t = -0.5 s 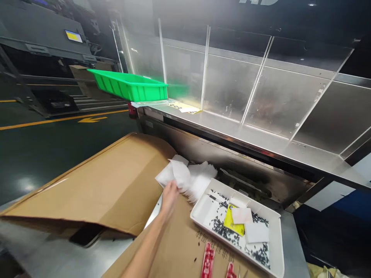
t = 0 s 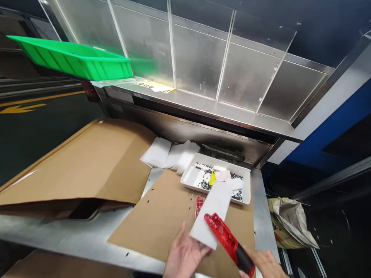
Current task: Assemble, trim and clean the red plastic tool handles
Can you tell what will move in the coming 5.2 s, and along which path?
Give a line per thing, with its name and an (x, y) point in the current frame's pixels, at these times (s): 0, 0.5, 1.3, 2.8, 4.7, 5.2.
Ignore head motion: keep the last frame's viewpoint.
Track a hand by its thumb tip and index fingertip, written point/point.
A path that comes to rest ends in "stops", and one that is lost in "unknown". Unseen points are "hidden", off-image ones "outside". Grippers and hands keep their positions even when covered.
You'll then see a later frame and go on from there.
red and black tool handle: hidden outside (288, 267) outside hidden outside
white foam sleeve: (212, 213) (243, 244) (239, 247) outside hidden outside
left hand: (195, 223)/(206, 219) (237, 256)/(240, 248) (241, 252)/(240, 241) outside unknown

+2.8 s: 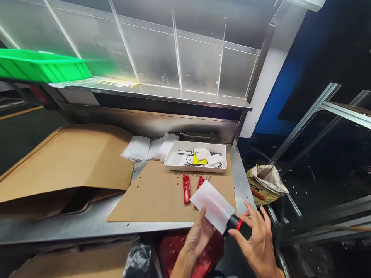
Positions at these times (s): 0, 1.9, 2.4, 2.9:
red and black tool handle: (226, 215) hidden outside outside
white foam sleeve: (213, 205) hidden outside outside

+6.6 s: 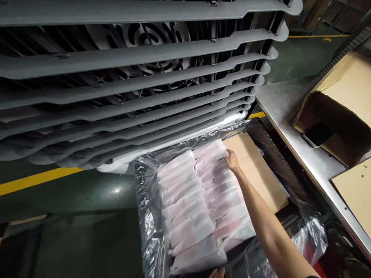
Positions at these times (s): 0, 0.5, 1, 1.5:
red and black tool handle: (239, 235) (239, 235) (247, 238) (290, 232)
white foam sleeve: (239, 235) (239, 235) (246, 238) (287, 232)
right hand: (222, 157)/(225, 152) (238, 170)/(241, 168) (263, 232)/(266, 234) (312, 231)/(312, 236)

